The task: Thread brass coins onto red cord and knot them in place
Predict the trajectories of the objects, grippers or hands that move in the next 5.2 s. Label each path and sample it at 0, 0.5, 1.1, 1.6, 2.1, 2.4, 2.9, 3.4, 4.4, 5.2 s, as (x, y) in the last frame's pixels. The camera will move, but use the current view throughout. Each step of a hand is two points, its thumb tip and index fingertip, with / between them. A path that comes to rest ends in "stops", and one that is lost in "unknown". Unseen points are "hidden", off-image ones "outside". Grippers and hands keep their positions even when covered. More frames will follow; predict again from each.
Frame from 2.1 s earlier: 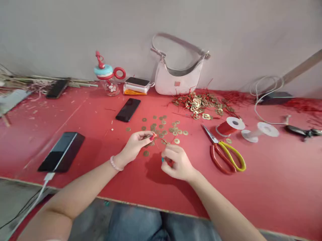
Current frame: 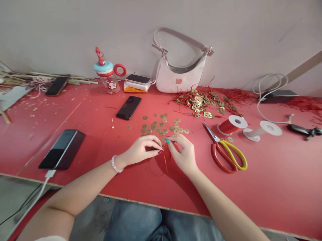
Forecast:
red cord strung with brass coins: (163, 149) (159, 146) (158, 145) (158, 145) (157, 138) (157, 135) (155, 136) (159, 142) stops
left hand: (160, 152)/(163, 153) (159, 147)/(161, 147) (154, 148)/(158, 147) (156, 145)/(158, 145) (154, 137)/(154, 135) (152, 132)/(151, 131) (152, 134)/(153, 131) (157, 145)/(160, 143) (158, 145)/(160, 144) (158, 145)/(157, 143)
right hand: (170, 141)/(166, 142) (165, 147)/(165, 145) (165, 150)/(161, 149) (165, 148)/(162, 147) (170, 143)/(168, 144) (179, 137)/(178, 138) (166, 149)/(165, 156) (167, 145)/(161, 143) (166, 146)/(162, 147) (166, 146)/(163, 147)

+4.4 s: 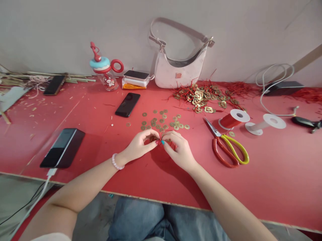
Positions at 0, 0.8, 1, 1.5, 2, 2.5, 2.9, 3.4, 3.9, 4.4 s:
left hand: (158, 142)/(159, 140) (158, 141)/(156, 140) (158, 141)/(156, 140) (157, 142)/(155, 141) (158, 143)/(157, 141) (156, 143)/(155, 140) (156, 144)/(157, 141) (159, 141)/(159, 139) (158, 138)/(158, 140) (151, 137)/(151, 136)
right hand: (165, 142)/(161, 143) (166, 142)/(162, 143) (165, 141)/(163, 143) (164, 142)/(162, 144) (164, 143)/(162, 145) (163, 143)/(160, 144) (166, 143)/(162, 144) (166, 142)/(159, 141) (170, 138)/(164, 137) (212, 120)/(206, 115)

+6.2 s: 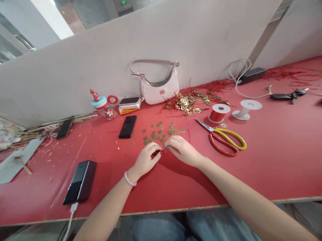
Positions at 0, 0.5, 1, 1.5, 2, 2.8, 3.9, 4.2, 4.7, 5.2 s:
red cord strung with brass coins: (160, 151) (161, 153) (162, 152) (162, 153) (162, 152) (162, 150) (147, 143) (141, 141) (147, 141) (156, 146)
left hand: (160, 152)/(163, 152) (161, 153)/(163, 153) (160, 153)/(161, 150) (162, 154)/(164, 152) (161, 152)/(163, 153) (162, 154)/(163, 154) (145, 139)/(144, 137) (139, 137)/(139, 135) (146, 139)/(146, 137) (155, 145)/(156, 143)
right hand: (169, 147)/(165, 149) (170, 151)/(166, 153) (170, 151)/(167, 155) (170, 152)/(167, 155) (170, 151)/(167, 155) (170, 145)/(166, 148) (169, 151)/(169, 124) (184, 136)/(181, 137) (177, 139)/(177, 141) (167, 151)/(167, 155)

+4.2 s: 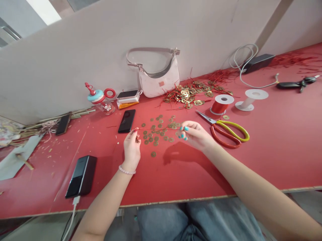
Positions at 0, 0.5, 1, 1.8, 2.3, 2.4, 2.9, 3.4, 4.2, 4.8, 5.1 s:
red cord strung with brass coins: (140, 135) (147, 135) (156, 140) (157, 140) (160, 142) (161, 143) (161, 143) (160, 145) (163, 146) (166, 148) (167, 148)
left hand: (138, 131)/(138, 129) (145, 133)/(145, 131) (155, 139)/(156, 136) (157, 140)/(157, 139) (160, 143)/(161, 141) (161, 143)/(163, 142) (161, 146)/(163, 143) (161, 147)/(164, 146) (162, 148)/(165, 146) (164, 149)/(167, 148) (166, 149)/(166, 150)
right hand: (185, 129)/(182, 130) (177, 131)/(178, 134) (167, 145)/(168, 148) (167, 146)/(170, 150) (166, 145)/(169, 149) (165, 145)/(167, 147) (165, 145)/(159, 142) (165, 145)/(160, 143) (168, 144)/(167, 145) (177, 124)/(180, 126) (181, 120)/(183, 123)

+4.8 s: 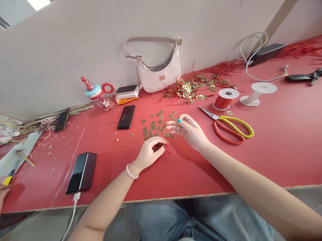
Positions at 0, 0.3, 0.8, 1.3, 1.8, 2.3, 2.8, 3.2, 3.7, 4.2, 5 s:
red cord strung with brass coins: (166, 145) (167, 145) (167, 145) (164, 144) (164, 143) (165, 144) (164, 144) (161, 142) (158, 141) (158, 138) (157, 138)
left hand: (164, 146)/(167, 145) (166, 146)/(167, 146) (167, 149)/(168, 150) (164, 145)/(164, 144) (163, 145)/(165, 145) (165, 146)/(167, 146) (164, 146)/(165, 145) (160, 143)/(160, 143) (158, 141)/(157, 141) (158, 138)/(159, 135) (155, 136)/(158, 133)
right hand: (178, 120)/(181, 122) (182, 116)/(185, 119) (179, 121)/(182, 123) (168, 143)/(168, 143) (173, 136)/(173, 137) (172, 136)/(172, 137) (171, 137)/(172, 139) (172, 136)/(173, 138) (169, 142)/(168, 144) (163, 148)/(166, 144) (167, 141)/(165, 144)

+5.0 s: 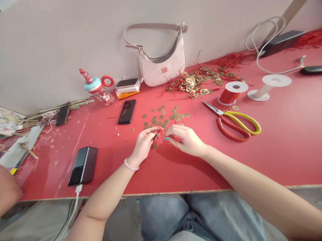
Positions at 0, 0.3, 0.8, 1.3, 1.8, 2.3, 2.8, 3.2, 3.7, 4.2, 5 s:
red cord strung with brass coins: (158, 133) (157, 132) (155, 133) (155, 132) (158, 134) (162, 134) (165, 135) (167, 139) (168, 141) (164, 136) (166, 136)
left hand: (156, 131)/(160, 128) (155, 131)/(158, 127) (154, 131)/(157, 128) (153, 129)/(156, 127) (157, 131)/(159, 130) (161, 134)/(163, 133) (163, 134)/(165, 134) (166, 139)/(168, 139) (168, 140)/(169, 139) (164, 135)/(165, 134) (164, 136)/(165, 136)
right hand: (169, 136)/(167, 139) (170, 139)/(168, 141) (170, 142)/(168, 144) (170, 141)/(169, 143) (174, 133)/(165, 134) (169, 133)/(165, 133) (169, 130)/(168, 132) (170, 131)/(168, 133) (173, 127)/(171, 128) (169, 136)/(168, 138) (171, 137)/(172, 139)

